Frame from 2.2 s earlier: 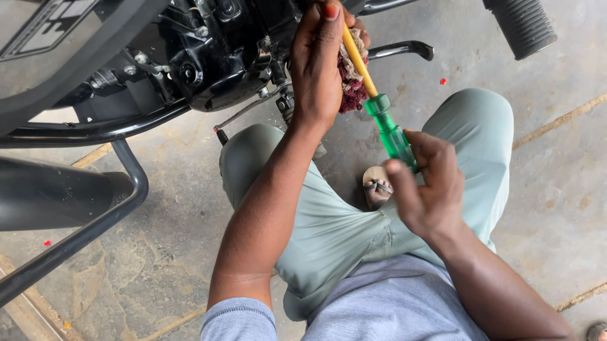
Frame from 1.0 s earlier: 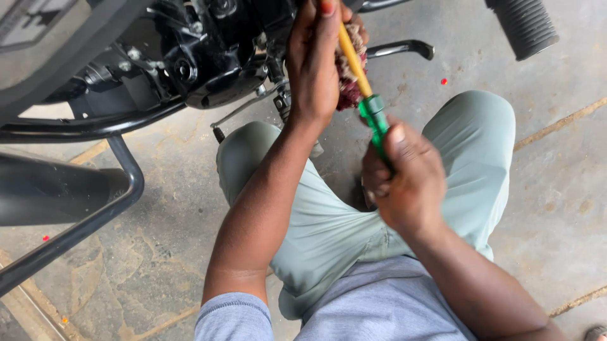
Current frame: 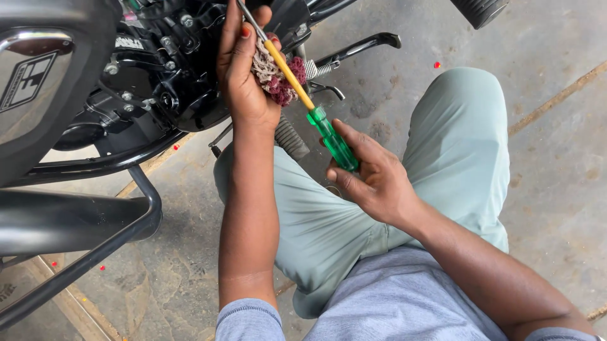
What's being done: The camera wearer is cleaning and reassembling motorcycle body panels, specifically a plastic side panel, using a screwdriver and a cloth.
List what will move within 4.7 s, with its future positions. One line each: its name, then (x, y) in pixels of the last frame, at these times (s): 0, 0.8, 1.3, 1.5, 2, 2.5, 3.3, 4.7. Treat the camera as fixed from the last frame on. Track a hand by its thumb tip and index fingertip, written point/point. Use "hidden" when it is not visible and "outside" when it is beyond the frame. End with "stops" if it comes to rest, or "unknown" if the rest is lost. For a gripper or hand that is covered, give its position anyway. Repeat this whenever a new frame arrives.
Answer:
green and yellow screwdriver: (302, 94) (297, 88) (295, 79) (291, 78) (305, 77) (302, 76) (304, 85) (149, 186)
maroon and beige cleaning rag: (279, 74) (274, 77) (292, 82) (353, 93) (285, 65) (305, 93) (309, 66) (176, 50)
left hand: (244, 31)/(238, 0) (242, 37)/(237, 13) (252, 50)/(282, 22) (283, 79)/(351, 54) (256, 31)/outside (262, 66)/(297, 30) (326, 58)/(335, 93) (128, 189)/(119, 163)
right hand: (331, 177)/(335, 122) (330, 163)/(337, 113) (326, 143)/(334, 101) (324, 130)/(334, 83) (335, 143)/(338, 106) (331, 128)/(335, 86) (327, 123)/(327, 90) (202, 95)/(186, 63)

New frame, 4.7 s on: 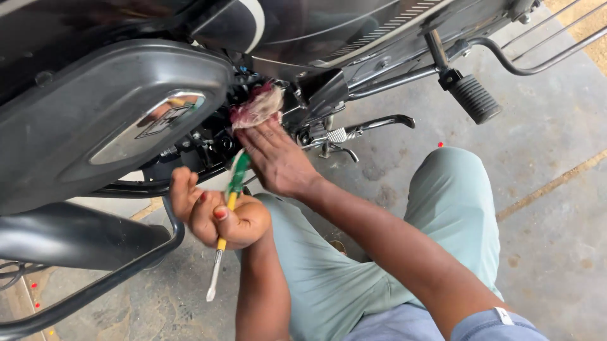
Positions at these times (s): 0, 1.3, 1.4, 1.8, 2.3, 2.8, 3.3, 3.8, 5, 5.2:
green and yellow screwdriver: (229, 212) (208, 204) (207, 199) (209, 197) (210, 204) (222, 207) (317, 226) (334, 207) (295, 230) (305, 219)
maroon and beige cleaning rag: (257, 106) (347, 75) (326, 76) (262, 79) outside (238, 120) (310, 198) outside (151, 8) outside
left hand: (214, 211)/(210, 188) (199, 188)/(204, 174) (200, 186)/(205, 173) (196, 186)/(198, 170) (202, 188)/(201, 168) (217, 187)/(210, 157) (284, 203)/(292, 186) (68, 150)/outside unknown
right hand: (266, 143)/(261, 117) (349, 84)/(353, 60) (337, 95)/(339, 65) (300, 112)/(273, 91) (322, 48)/(308, 22) (260, 145)/(257, 129) (344, 252)/(343, 231) (356, 238)/(354, 233) (333, 249)/(335, 236) (340, 242)/(342, 230)

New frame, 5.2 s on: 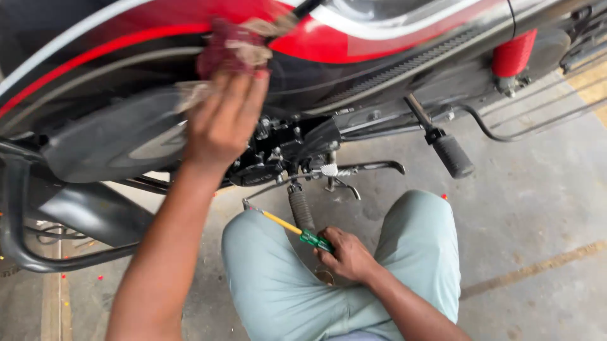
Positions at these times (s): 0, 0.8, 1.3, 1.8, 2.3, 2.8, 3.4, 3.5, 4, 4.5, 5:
green and yellow screwdriver: (294, 229) (483, 243) hidden hidden hidden hidden hidden hidden hidden hidden (386, 232)
maroon and beige cleaning rag: (235, 52) (276, 253) (340, 279) (452, 170) (443, 153) (344, 232) (358, 245) (361, 245) (361, 251) (354, 250) (352, 245)
left hand: (250, 87)/(252, 70) (252, 250)/(263, 243) (317, 268)/(328, 267) (338, 283)/(322, 240) (305, 250)/(296, 229) (350, 247)/(335, 215) (365, 276)/(363, 252) (368, 277)/(366, 252) (356, 253)/(353, 238) (317, 154)/(292, 127) (304, 147)/(298, 128)
right hand: (320, 253)/(324, 244) (499, 263)/(503, 260) (481, 263)/(486, 252) (455, 182)/(462, 165) (445, 136)/(441, 131) (347, 238)/(337, 216) (367, 230)/(358, 223) (366, 232)/(357, 224) (364, 234)/(356, 229) (358, 234)/(351, 228) (355, 232)/(349, 227)

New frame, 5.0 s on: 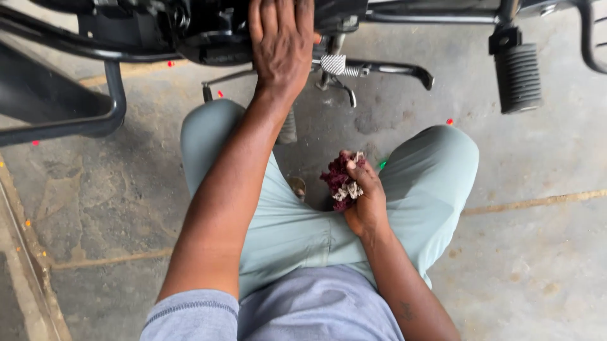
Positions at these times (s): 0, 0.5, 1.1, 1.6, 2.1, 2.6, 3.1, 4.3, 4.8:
maroon and beige cleaning rag: (343, 181) (351, 182) (297, 131) outside (159, 5) (263, 59) (306, 52) (89, 205) (152, 287)
left hand: (306, 28)/outside (253, 45)/outside (161, 160)/(153, 150) (170, 183)/(165, 176) (164, 190)/(158, 182) (169, 187)/(165, 180) (161, 199)/(156, 191) (81, 209)/(74, 183) (148, 275)/(151, 270)
right hand: (352, 167)/(345, 157) (358, 165)/(350, 155) (310, 143)/(312, 113) outside (189, 47)/(164, 28) (270, 76)/(264, 73) (311, 69)/(300, 60) (487, 122)/(505, 99) (483, 75)/(532, 51)

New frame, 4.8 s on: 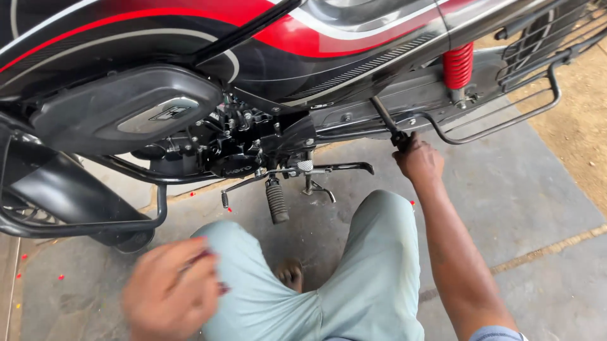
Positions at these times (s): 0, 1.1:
left hand: (205, 267)/(211, 255) (336, 214)/(338, 209)
right hand: (394, 155)/(415, 139) (402, 177)/(411, 173)

